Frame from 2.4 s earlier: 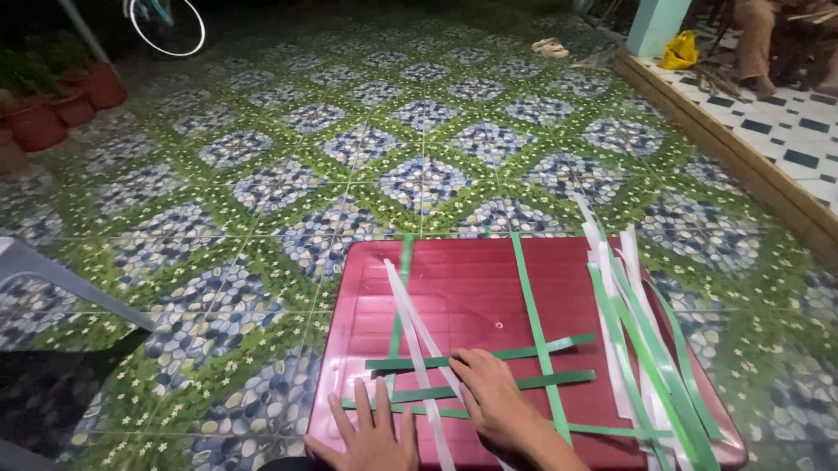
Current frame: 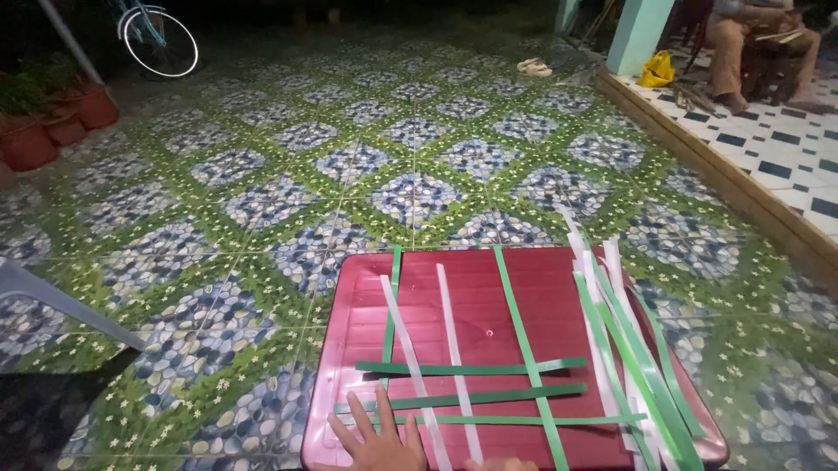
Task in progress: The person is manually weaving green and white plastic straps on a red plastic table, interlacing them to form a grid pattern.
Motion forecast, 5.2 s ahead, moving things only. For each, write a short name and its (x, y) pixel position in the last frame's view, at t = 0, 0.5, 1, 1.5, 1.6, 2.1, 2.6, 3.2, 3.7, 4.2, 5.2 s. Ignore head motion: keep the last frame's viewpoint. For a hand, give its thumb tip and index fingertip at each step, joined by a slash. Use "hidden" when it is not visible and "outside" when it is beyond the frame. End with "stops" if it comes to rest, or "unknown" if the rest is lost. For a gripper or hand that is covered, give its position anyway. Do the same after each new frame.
white plastic strap: (416, 375) (416, 370) (418, 368) (420, 364) (422, 362) (423, 355) stops
dark green plastic strap: (471, 370) (471, 370) (471, 370) (474, 369) (473, 370) (452, 374) (452, 375) (451, 374) (449, 377) (447, 370) (449, 366)
thin light green plastic strap: (495, 420) (495, 420) (495, 420) (495, 420) (495, 420) (495, 420) (495, 420) (495, 420) (503, 418) (495, 408) (485, 403)
left hand: (411, 417)/(378, 385) (412, 417)/(378, 385) (410, 414)/(375, 379) (428, 408)/(414, 375) (431, 409)/(416, 374) (434, 407)/(422, 369) (435, 409)/(423, 372) (434, 408)/(414, 373) (435, 406)/(417, 372) (460, 378)/(441, 346) (453, 376)/(439, 345)
right hand: (473, 453)/outside (428, 454)/(434, 460) (462, 435)/(444, 402) (456, 385)/(439, 364) (455, 379)/(437, 364) (435, 378)/(420, 354) (504, 369)/(493, 353) (517, 392)/(516, 365) (521, 426)/(527, 380) (517, 411)/(526, 357) (526, 437)/(527, 413)

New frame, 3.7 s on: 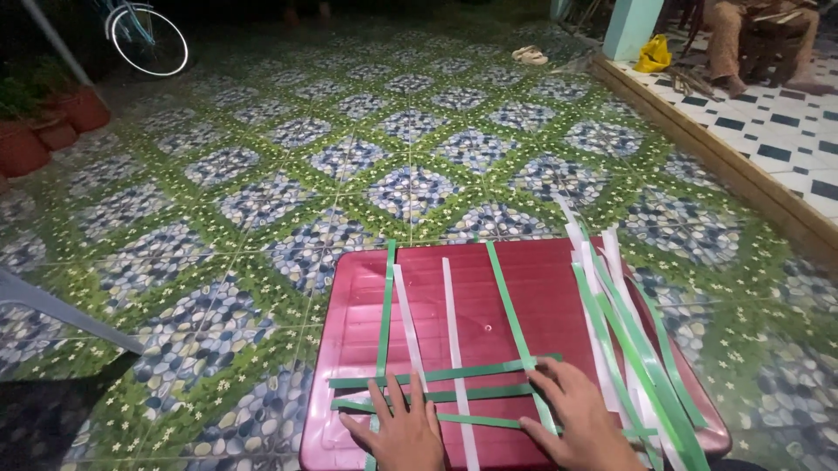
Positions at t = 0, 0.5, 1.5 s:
thin light green plastic strap: (498, 421) (491, 408) (483, 400)
left hand: (433, 403)/(415, 369) (457, 375)/(438, 343) (450, 374)/(434, 343)
right hand: (520, 422)/(525, 375) (516, 406)/(523, 352) (526, 431)/(527, 406)

